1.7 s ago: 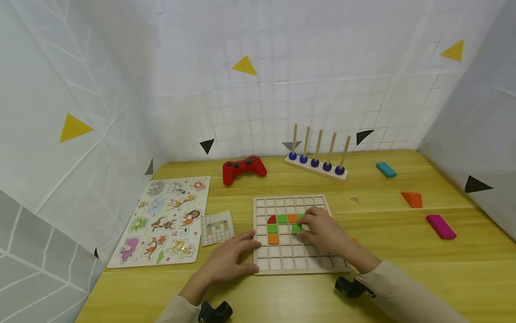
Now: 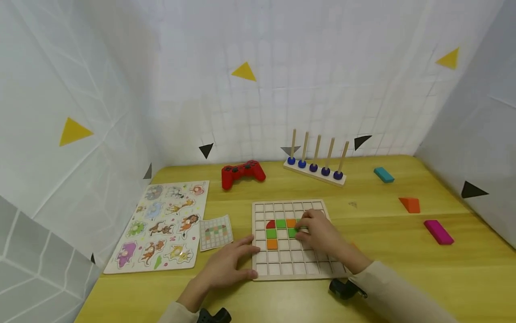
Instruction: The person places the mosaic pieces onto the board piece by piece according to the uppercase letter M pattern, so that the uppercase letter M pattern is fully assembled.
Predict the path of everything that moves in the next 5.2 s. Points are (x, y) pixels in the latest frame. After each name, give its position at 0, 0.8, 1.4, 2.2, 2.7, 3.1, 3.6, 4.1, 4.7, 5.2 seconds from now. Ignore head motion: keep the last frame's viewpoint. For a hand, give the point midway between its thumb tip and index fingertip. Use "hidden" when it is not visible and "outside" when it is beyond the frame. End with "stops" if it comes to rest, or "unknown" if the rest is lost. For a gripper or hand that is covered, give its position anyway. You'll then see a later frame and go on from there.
green square mosaic tile: (358, 262) (358, 262) (358, 262) (356, 267) (358, 267) (362, 259) (346, 246) (329, 234) (319, 231) (316, 230)
right hand: (301, 234) (337, 232) (367, 262) (363, 267) (365, 268) (368, 262) (354, 250) (337, 237) (327, 234) (323, 232)

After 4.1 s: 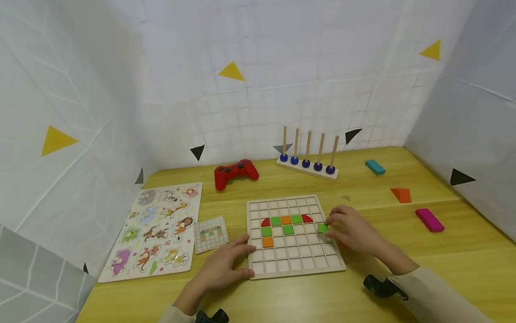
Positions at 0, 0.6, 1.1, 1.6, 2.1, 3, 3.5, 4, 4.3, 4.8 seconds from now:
green square mosaic tile: (323, 229) (313, 226) stops
right hand: (332, 231) (321, 228) (318, 227) (318, 228) (319, 229) (349, 239) (354, 242) stops

